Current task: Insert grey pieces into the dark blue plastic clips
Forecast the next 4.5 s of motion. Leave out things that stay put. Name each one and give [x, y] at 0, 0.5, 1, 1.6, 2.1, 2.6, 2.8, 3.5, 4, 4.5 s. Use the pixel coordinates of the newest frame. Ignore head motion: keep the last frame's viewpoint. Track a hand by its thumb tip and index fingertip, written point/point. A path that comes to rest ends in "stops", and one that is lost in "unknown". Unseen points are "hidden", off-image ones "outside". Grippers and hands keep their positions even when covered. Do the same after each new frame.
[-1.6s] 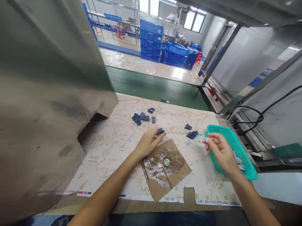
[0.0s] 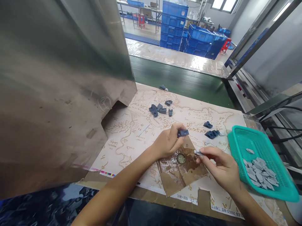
dark blue plastic clip: [183, 133] [188, 140] [191, 144] [191, 146] [191, 143] [180, 132] [177, 130] [196, 93] [190, 92] [190, 92]
small grey piece: [198, 153] [209, 143] [203, 147] [200, 148] [196, 144] hidden hidden hidden [194, 94] [194, 94]
dark blue plastic clip: hidden hidden hidden hidden hidden hidden hidden [153, 109] [161, 106] [178, 121]
left hand: [182, 136]/[184, 130] [191, 144]/[192, 144] [194, 148]/[197, 147] [194, 149]/[198, 151] [191, 146]/[195, 147] [181, 123]/[183, 132] [180, 121]/[182, 131] [157, 115]/[158, 107] [165, 110]/[166, 104] [182, 124]/[178, 116]
right hand: [200, 153]/[198, 152] [206, 145]/[209, 141] [204, 149]/[200, 146] [205, 148]/[199, 151] [200, 146]/[195, 148] [186, 132]/[186, 136] [183, 131]/[184, 135] [197, 93]/[198, 95] [239, 122]/[237, 121] [248, 160]/[244, 157]

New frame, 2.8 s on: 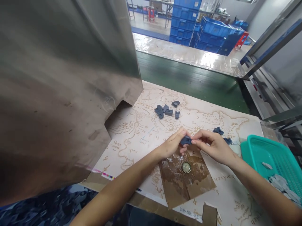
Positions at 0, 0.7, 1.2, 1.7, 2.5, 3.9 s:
dark blue plastic clip: [185, 141] [208, 95] [203, 95] stops
dark blue plastic clip: hidden [160, 110] [168, 110] [186, 128] [194, 139] [179, 140]
small grey piece: hidden hidden hidden hidden [246, 182] [201, 161]
left hand: [189, 129]/[190, 139] [163, 118]/[164, 109] [172, 115]/[174, 107] [191, 133]/[186, 121] [199, 152]/[197, 132] [182, 128]/[187, 140]
right hand: [191, 140]/[192, 145] [209, 95]/[209, 97] [260, 134]/[257, 132] [269, 181]/[262, 175] [243, 186]/[239, 168] [202, 162]/[199, 159]

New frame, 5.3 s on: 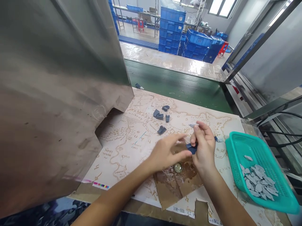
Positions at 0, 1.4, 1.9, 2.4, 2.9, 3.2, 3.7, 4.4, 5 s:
dark blue plastic clip: [191, 148] [179, 145] [176, 131] [202, 100] [143, 84] stops
small grey piece: [193, 126] [191, 144] [184, 132] [164, 106] [147, 85] stops
dark blue plastic clip: hidden hidden hidden hidden hidden [158, 125] [158, 147] [182, 201] [192, 196]
small grey piece: hidden hidden hidden hidden hidden hidden [197, 178] [198, 170] [212, 183]
left hand: [187, 148]/[187, 136] [186, 147]/[186, 143] [173, 129]/[173, 122] [162, 123]/[164, 115] [162, 127]/[167, 122] [158, 124]/[156, 119] [160, 141]/[154, 132] [175, 192]/[173, 180] [189, 189]/[183, 174]
right hand: [192, 124]/[196, 123] [193, 144]/[191, 141] [180, 123]/[182, 121] [206, 88]/[207, 88] [258, 156]/[255, 153] [249, 161]/[252, 164] [198, 178]/[194, 174] [197, 172]/[193, 164] [213, 184]/[201, 175]

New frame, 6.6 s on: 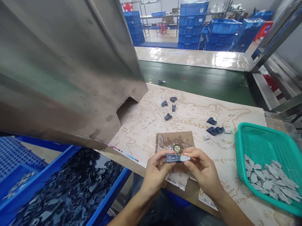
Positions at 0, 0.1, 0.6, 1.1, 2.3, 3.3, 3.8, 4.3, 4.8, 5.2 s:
dark blue plastic clip: [173, 158] [177, 159] [194, 80] [159, 79] stops
small grey piece: [185, 158] [187, 161] [172, 114] [162, 81] stops
dark blue plastic clip: [168, 117] [168, 117] [169, 116] [170, 114] [176, 121] [179, 125] [184, 134] [182, 132] stops
small grey piece: hidden hidden hidden hidden [231, 151] [193, 134] [196, 134] [196, 132] [202, 134] hidden
left hand: [179, 163]/[175, 157] [178, 161]/[178, 153] [171, 118]/[172, 113] [169, 116]/[172, 112] [175, 123]/[178, 123] [179, 128]/[183, 125] [185, 136]/[190, 135] [184, 134]/[188, 133] [182, 131]/[185, 130] [182, 133]/[185, 132]
right hand: [183, 162]/[182, 161] [181, 160]/[181, 158] [207, 89]/[206, 92] unknown

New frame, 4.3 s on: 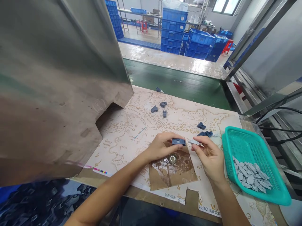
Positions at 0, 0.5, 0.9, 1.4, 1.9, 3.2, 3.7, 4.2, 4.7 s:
dark blue plastic clip: [178, 142] [177, 139] [177, 142] [176, 140] [180, 148] [171, 130] [172, 132] [172, 131] [176, 140]
small grey piece: hidden hidden hidden hidden [206, 157] [190, 151] [187, 156] [174, 157] [194, 143]
left hand: [182, 145]/[185, 143] [179, 142]/[181, 139] [180, 144]/[182, 142] [179, 142]/[182, 141] [182, 149]/[186, 147] [174, 132]/[177, 129] [175, 134]/[178, 131] [175, 135]/[178, 131] [181, 144]/[183, 140]
right hand: [193, 143]/[192, 140] [193, 141]/[191, 137] [237, 159]/[233, 155] [233, 160]/[230, 159] [210, 156]/[208, 156] [188, 154]/[187, 152] [188, 157]/[184, 155] [174, 157]/[170, 156] [193, 144]/[196, 138]

